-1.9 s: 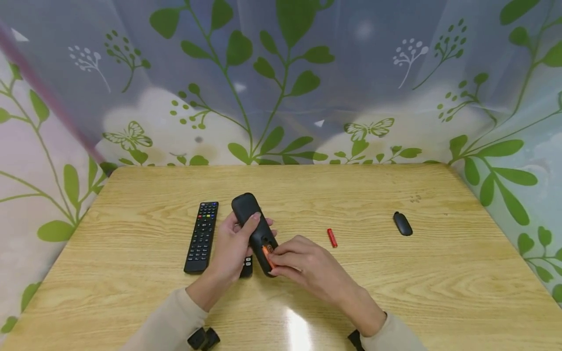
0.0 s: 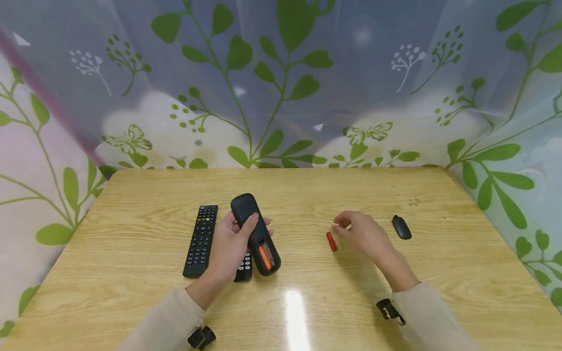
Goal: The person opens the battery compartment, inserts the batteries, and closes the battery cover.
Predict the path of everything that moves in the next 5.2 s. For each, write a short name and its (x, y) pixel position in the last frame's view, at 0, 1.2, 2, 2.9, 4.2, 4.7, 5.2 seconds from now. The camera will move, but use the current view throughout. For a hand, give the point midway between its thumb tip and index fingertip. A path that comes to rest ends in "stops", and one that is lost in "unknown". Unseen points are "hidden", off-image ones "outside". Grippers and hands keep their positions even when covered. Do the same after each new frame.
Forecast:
red battery: (331, 241) (287, 246) (275, 262) stops
left hand: (257, 208) (258, 213) (261, 216) (262, 214) (262, 214) (266, 217) (266, 218)
right hand: (330, 223) (288, 240) (273, 249) (268, 254) (307, 237) (375, 208) (388, 217)

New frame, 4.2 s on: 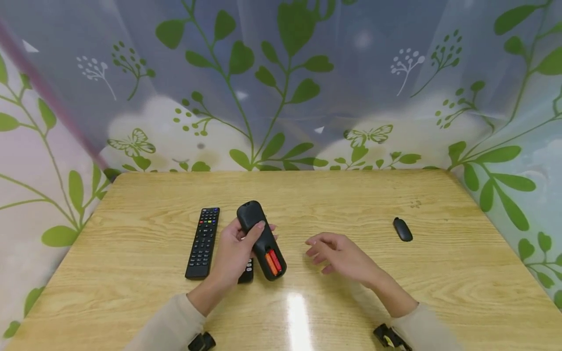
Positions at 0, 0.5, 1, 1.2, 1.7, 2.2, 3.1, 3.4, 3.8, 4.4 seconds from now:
black battery cover: (402, 229) (401, 227) (400, 225) (400, 227) (357, 226) (284, 251) (278, 258) (277, 259) (272, 265) (273, 264)
right hand: (308, 239) (376, 210) (389, 219) (389, 221) (348, 215) (279, 246) (274, 251) (272, 252) (268, 255) (277, 251)

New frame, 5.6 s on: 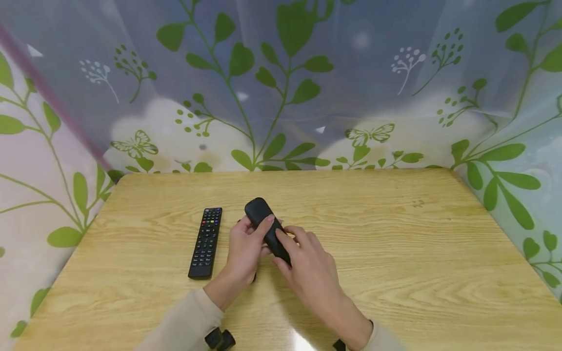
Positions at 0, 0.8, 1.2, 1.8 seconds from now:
black rounded remote control: (270, 232) (286, 227) (291, 227) (295, 234)
left hand: (272, 213) (275, 209) (282, 212) (285, 223)
right hand: (275, 242) (287, 227) (297, 224) (300, 230)

